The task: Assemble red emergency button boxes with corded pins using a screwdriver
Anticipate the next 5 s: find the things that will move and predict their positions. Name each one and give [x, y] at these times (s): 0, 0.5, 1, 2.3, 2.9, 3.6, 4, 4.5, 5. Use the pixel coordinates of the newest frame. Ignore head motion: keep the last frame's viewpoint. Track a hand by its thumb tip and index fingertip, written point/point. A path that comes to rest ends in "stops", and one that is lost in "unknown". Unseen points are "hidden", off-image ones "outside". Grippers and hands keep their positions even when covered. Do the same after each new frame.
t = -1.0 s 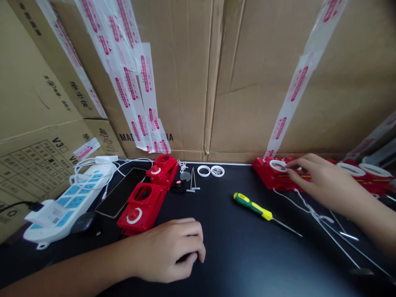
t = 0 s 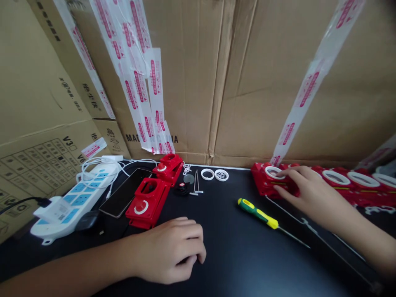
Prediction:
red button box with white ring and black center: [271, 180] [270, 177] [297, 165] [196, 218] [190, 208] stops
metal T-shaped pin: [343, 258] [342, 257] [340, 256] hidden [226, 237] [220, 251] [210, 243] [218, 252] [216, 258]
white knotted cord: [291, 214] [302, 216] [322, 226] hidden [222, 233] [209, 240] [202, 243] [207, 240] [210, 250]
left hand: [192, 255]/[202, 264] [192, 256]/[203, 264] [192, 256]/[203, 264] [178, 230]/[198, 200] [189, 258]/[206, 241] [202, 244]/[202, 245] [202, 245]/[205, 236] [200, 236]/[207, 233] [204, 247]/[208, 242]
right hand: [275, 184]/[279, 177] [271, 180]/[281, 176] [308, 172]/[322, 162] unknown

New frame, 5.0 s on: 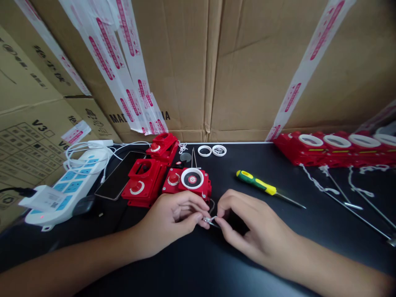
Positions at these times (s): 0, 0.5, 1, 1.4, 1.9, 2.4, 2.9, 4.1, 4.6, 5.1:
metal T-shaped pin: [216, 225] [215, 225] [234, 230] [225, 230] [228, 235] [226, 234] hidden hidden [223, 232] [219, 234]
white knotted cord: [209, 219] [209, 219] [208, 222] [208, 222] [207, 223] [210, 231] [206, 231] [211, 204] [204, 226] [204, 229]
left hand: [204, 218]/[207, 212] [205, 227]/[209, 221] [199, 229]/[208, 225] [203, 229]/[206, 227] [203, 227]/[206, 226] [203, 229]/[206, 232] [199, 231]/[200, 229] [196, 246]/[197, 233] [204, 237]/[200, 227] [211, 236]/[202, 233]
right hand: [220, 218]/[219, 223] [221, 217]/[222, 223] [226, 220]/[226, 227] [220, 219]/[214, 217] [215, 226]/[211, 227] [216, 228]/[211, 231] [211, 226]/[207, 233] [206, 234]/[204, 243] [215, 232]/[209, 227] [209, 226]/[209, 235]

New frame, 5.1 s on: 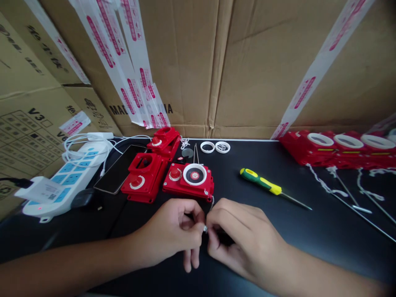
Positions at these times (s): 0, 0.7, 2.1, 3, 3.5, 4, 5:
red button box with white ring and black center: [189, 180] [189, 180] [189, 180] [188, 169] [187, 174] [186, 177] [184, 183]
metal T-shaped pin: [222, 233] [226, 236] hidden [261, 179] [281, 149] [235, 150] [239, 153]
white knotted cord: [205, 228] [208, 228] [209, 218] [213, 190] [209, 247] [204, 240] [195, 229]
white plastic ring: [207, 147] [207, 147] [207, 147] [207, 147] [207, 147] [207, 147] [222, 145]
white plastic ring: [223, 147] [223, 147] [223, 147] [223, 147] [223, 147] [223, 147] [235, 146]
left hand: [213, 235]/[204, 231] [215, 233]/[204, 229] [191, 220]/[199, 203] [194, 192]/[194, 207] [205, 249]/[201, 259] unknown
right hand: [212, 225]/[211, 234] [215, 225]/[212, 234] [222, 216]/[224, 231] [285, 172]/[305, 199] [285, 132]/[276, 138] [230, 129]/[231, 140] [223, 137]/[222, 138]

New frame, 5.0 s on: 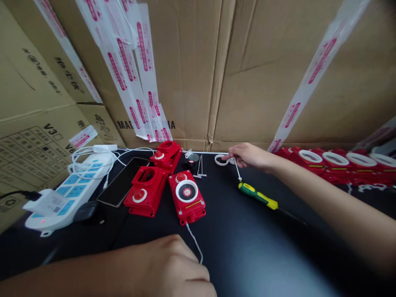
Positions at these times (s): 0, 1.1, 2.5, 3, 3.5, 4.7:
red button box with white ring and black center: [187, 196] [187, 196] [187, 196] [187, 196] [187, 196] [193, 209]
metal T-shaped pin: [237, 167] [204, 163] [206, 159] [205, 162] stops
white knotted cord: [196, 244] [196, 242] [194, 237] [193, 234] [217, 265] [232, 233]
left hand: [202, 295]/outside [206, 293]/[197, 296] [214, 269]/[208, 278] [211, 264]/[213, 270] [216, 265]/[213, 267] [176, 209]/[200, 194]
right hand: [222, 152]/[221, 152] [197, 152]/[199, 150] [209, 161]/[204, 153] [207, 163]/[203, 156] [213, 283]/[226, 268] [252, 198]/[247, 191]

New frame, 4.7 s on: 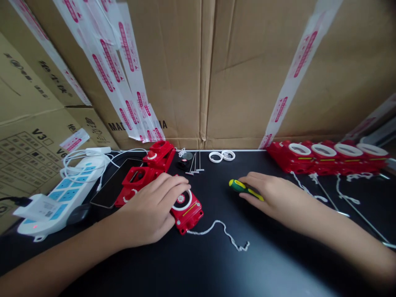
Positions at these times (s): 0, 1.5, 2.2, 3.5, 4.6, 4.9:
white knotted cord: [222, 227] [232, 236] [232, 236] [230, 234] [227, 232] [226, 231]
left hand: [167, 207]/[191, 191] [190, 230]/[186, 186] [190, 227]/[186, 186] [189, 223]/[187, 187] stops
right hand: [243, 192]/[239, 187] [265, 176]/[265, 181] [265, 178]/[266, 181] [275, 188]/[264, 187] unknown

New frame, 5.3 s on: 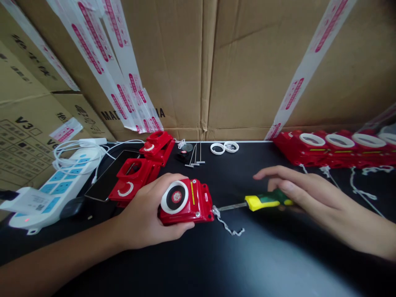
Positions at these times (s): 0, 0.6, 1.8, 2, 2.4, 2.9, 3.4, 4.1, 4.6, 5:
white knotted cord: [225, 225] [221, 220] [215, 208] [215, 207] [214, 205] [217, 204] [195, 232] [191, 223] [195, 230] [197, 234]
green and yellow screwdriver: [257, 202] [258, 195] [262, 198] [259, 200] [260, 195] [263, 191] [243, 212] [238, 203] [239, 206] [239, 206]
left hand: [187, 219]/[188, 181] [187, 219]/[188, 180] [187, 218]/[189, 180] [186, 218]/[188, 181] [188, 217]/[188, 179] [185, 208]/[189, 180] [185, 227]/[199, 227] [182, 216]/[193, 225] [183, 222]/[194, 231] [198, 243]/[197, 234]
right hand: [270, 186]/[256, 179] [276, 180]/[258, 176] [268, 205]/[260, 182] [269, 181]/[252, 178] [271, 198]/[266, 187] [273, 181]/[269, 181] [255, 205]/[251, 206] [245, 207]/[238, 197] [190, 239]/[201, 234] [194, 243]/[203, 237]

